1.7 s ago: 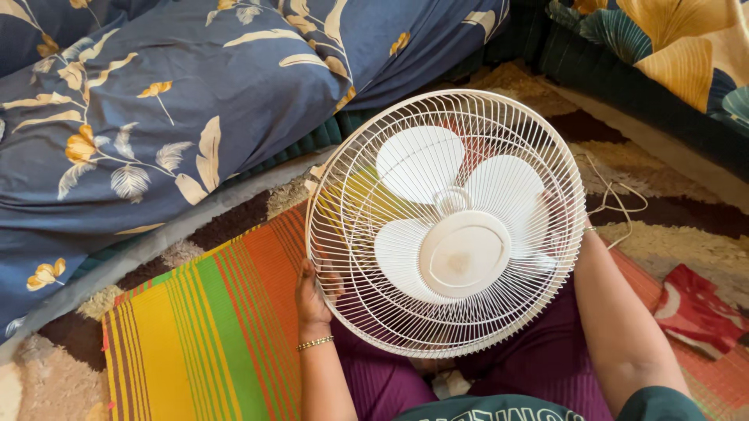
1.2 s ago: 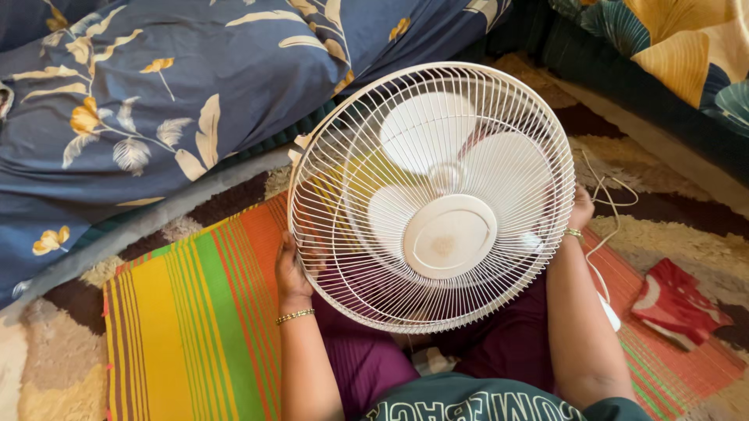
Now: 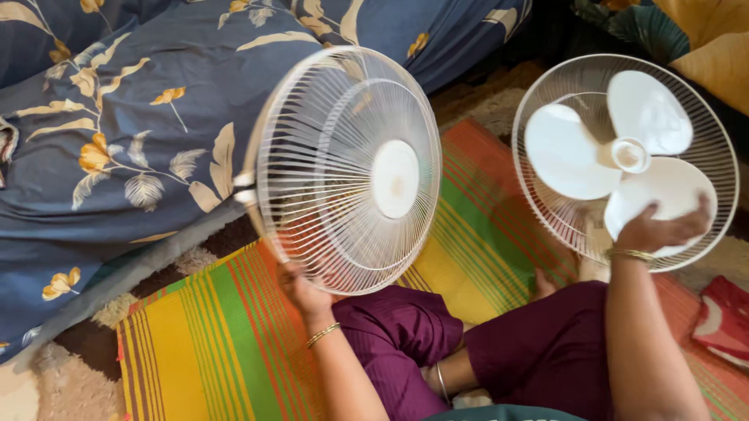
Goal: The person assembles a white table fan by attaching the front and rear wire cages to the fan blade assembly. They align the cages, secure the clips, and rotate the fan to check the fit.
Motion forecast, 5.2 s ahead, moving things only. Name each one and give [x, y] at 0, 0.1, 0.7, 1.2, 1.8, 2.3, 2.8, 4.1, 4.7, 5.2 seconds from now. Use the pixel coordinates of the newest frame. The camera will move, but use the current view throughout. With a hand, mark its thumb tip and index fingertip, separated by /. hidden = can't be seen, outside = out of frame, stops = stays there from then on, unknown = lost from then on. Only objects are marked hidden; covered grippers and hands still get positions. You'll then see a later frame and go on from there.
white front wire cage with rim band: [349, 172] [372, 180] [461, 217] [451, 198] [435, 188] [432, 192] [438, 185] [457, 189] [442, 183] [446, 177]
white table fan with blades and rear cage: [624, 161] [628, 183] stops
left hand: [294, 266]/[295, 266] [321, 252]/[329, 253] [374, 233]/[373, 238] [376, 205]/[385, 188] [374, 192]/[376, 176] [370, 169]/[371, 156] [374, 174]/[365, 172] [346, 215]/[355, 219] [328, 213]/[341, 201] [326, 207]/[346, 205]
right hand: [654, 211]/[696, 200] [588, 202]/[619, 179] [570, 190]/[586, 168] [533, 168]/[536, 148] [517, 164]/[513, 146] [509, 136]/[502, 127] [518, 138]/[520, 117] [569, 136]/[558, 150] [560, 132]/[558, 155] [566, 129]/[558, 149]

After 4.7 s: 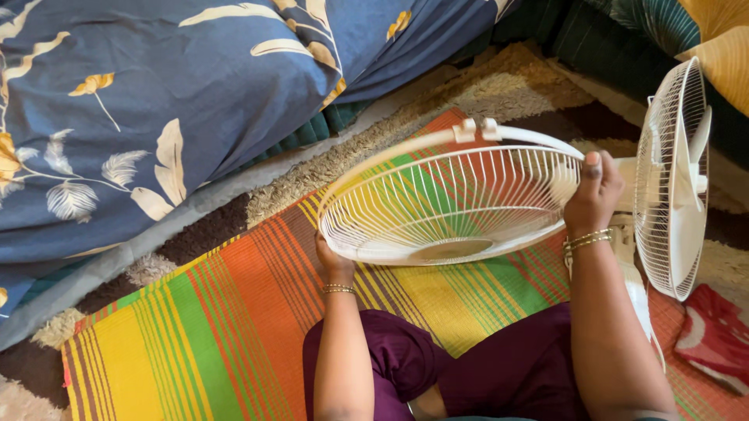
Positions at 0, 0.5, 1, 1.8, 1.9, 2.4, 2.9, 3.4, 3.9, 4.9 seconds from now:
white front wire cage with rim band: [452, 201] [457, 195] [452, 196] [452, 206] [452, 207] [448, 207] [446, 208] [438, 206] [423, 203] [411, 188]
left hand: [319, 227]/[333, 212] [318, 224]/[340, 220] [310, 215]/[324, 229] [344, 225]/[333, 223] [343, 227]/[332, 222] [331, 224]/[326, 223] [327, 224]/[323, 222] [316, 222]/[316, 221] [296, 224]/[301, 223] [282, 224]/[295, 212]
right hand: [598, 156]/[590, 178] [600, 148]/[587, 168] [594, 152]/[583, 173] [592, 153]/[573, 161] [591, 153]/[571, 161] [583, 152]/[574, 170] [579, 155]/[576, 176] [571, 147]/[564, 168] [555, 148]/[547, 165] [547, 152]/[520, 152]

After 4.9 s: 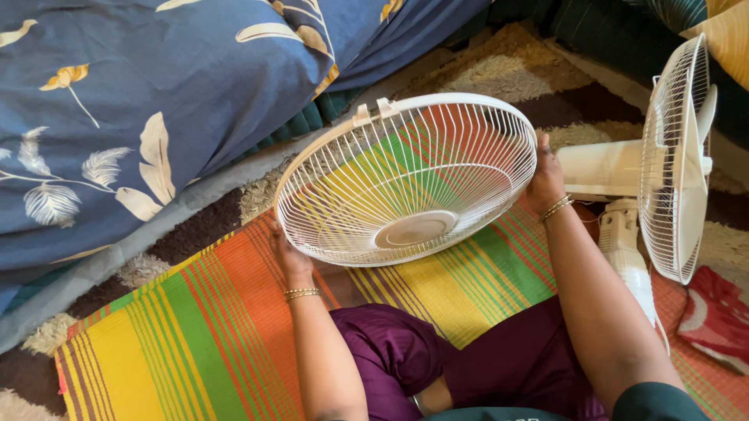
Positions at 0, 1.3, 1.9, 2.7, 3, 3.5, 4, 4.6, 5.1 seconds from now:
white front wire cage with rim band: [406, 181] [410, 199] [414, 186] [424, 191] [454, 217] [461, 222] [456, 228] [433, 193] [425, 190]
left hand: [273, 225]/[287, 211] [410, 145]/[367, 155] [400, 133]/[386, 119] [398, 133]/[388, 134] [475, 161]/[459, 160] [506, 183]/[499, 162] [493, 203]/[487, 181] [399, 114]/[364, 146] [393, 126]/[356, 140]
right hand: [547, 139]/[519, 139] [538, 145]/[509, 146] [530, 156]/[513, 151] [555, 128]/[534, 128] [539, 166]/[543, 141] [520, 177]/[526, 157] [522, 199]/[517, 179] [532, 144]/[522, 151] [530, 137]/[521, 152]

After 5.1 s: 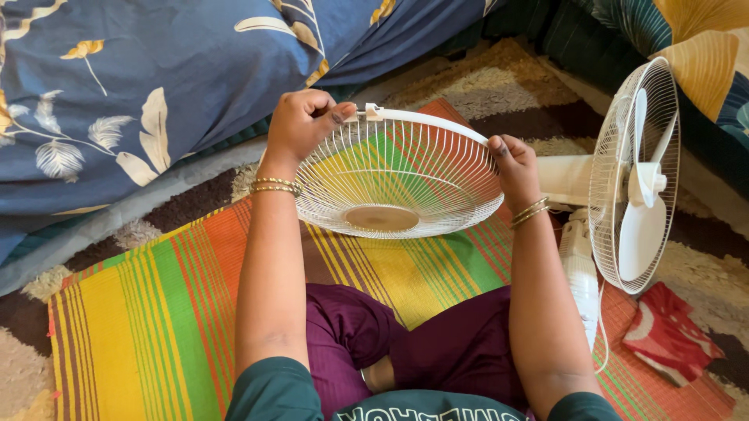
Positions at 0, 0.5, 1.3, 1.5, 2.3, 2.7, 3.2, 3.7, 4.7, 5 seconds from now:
white front wire cage with rim band: [391, 175] [385, 175] [381, 179] [379, 178] [354, 164] [399, 160] [408, 169] [418, 201] [408, 208] [408, 210]
left hand: [356, 109]/[328, 121] [351, 115]/[332, 118] [342, 129]/[314, 140] [336, 130]/[303, 143] [256, 124]/[242, 148] [282, 149]/[279, 168] [267, 186]/[295, 175] [324, 216]/[331, 207] [320, 210]/[317, 201] [318, 212]/[316, 202]
right hand: [493, 138]/[487, 152] [496, 138]/[491, 149] [485, 148]/[490, 160] [481, 150]/[486, 163] [480, 141]/[469, 155] [523, 125]/[516, 139] [535, 129]/[531, 150] [513, 149]/[507, 143] [499, 189]/[501, 185] [499, 189]/[502, 184]

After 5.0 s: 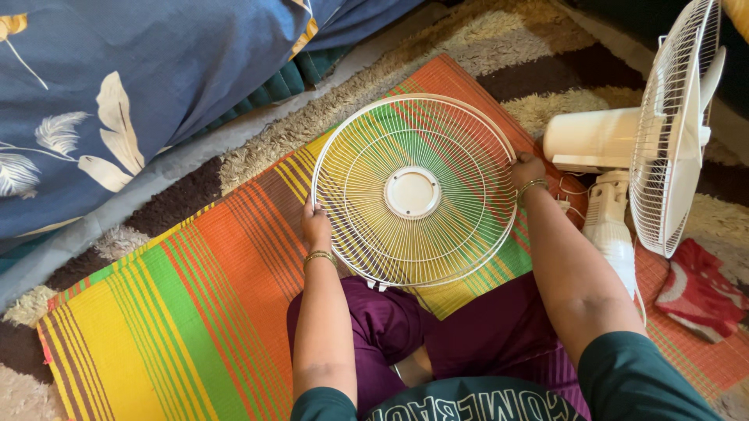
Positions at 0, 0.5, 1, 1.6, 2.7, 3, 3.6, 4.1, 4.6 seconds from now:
white front wire cage with rim band: [414, 191] [414, 189] [413, 190] [414, 191] [407, 163] [406, 162] [406, 158] stops
left hand: [316, 204]/[312, 192] [317, 205]/[313, 192] [315, 206]/[312, 193] [318, 209]/[314, 203] [347, 226]/[346, 226] [360, 231]/[362, 239] [365, 233]/[366, 238] [368, 226]/[367, 230] [350, 213]/[347, 223]
right hand: [512, 158]/[514, 152] [512, 160]/[511, 155] [514, 161]/[514, 156] [513, 171]/[513, 163] [493, 193]/[496, 201] [483, 204]/[487, 211] [484, 210]/[480, 213] [483, 202]/[480, 206] [486, 197]/[485, 202]

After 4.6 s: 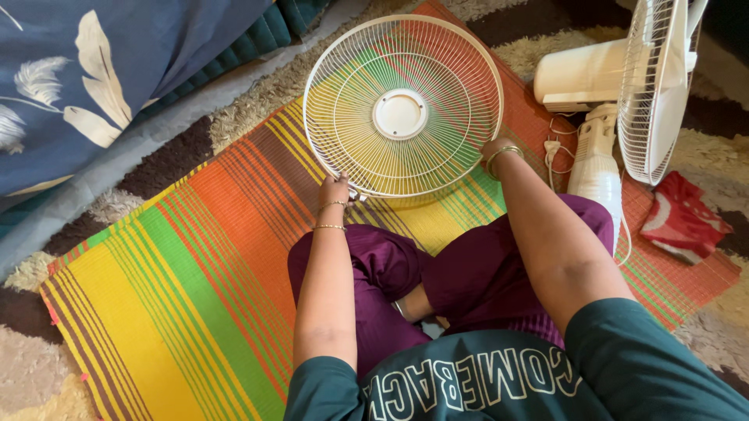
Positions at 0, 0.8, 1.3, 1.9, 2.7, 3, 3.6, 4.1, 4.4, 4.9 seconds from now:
white front wire cage with rim band: [403, 109] [409, 113] [411, 119] [400, 147] [402, 149] [403, 151] [405, 154] [420, 147] [436, 145] [436, 150]
left hand: [346, 172]/[344, 184] [323, 161]/[320, 158] [316, 152]/[315, 148] [303, 161]/[297, 158] [308, 168]/[290, 144] [308, 168]/[291, 142] [307, 162]/[295, 143] [315, 147]/[309, 123] [319, 141]/[314, 113] [317, 145]/[313, 118]
right hand: [481, 149]/[480, 155] [507, 112]/[503, 104] [513, 96]/[513, 87] [499, 134]/[507, 140] [493, 105]/[493, 86] [492, 104]/[491, 89] [495, 108]/[494, 99] [502, 78]/[510, 84] [503, 34]/[508, 40] [503, 36]/[511, 51]

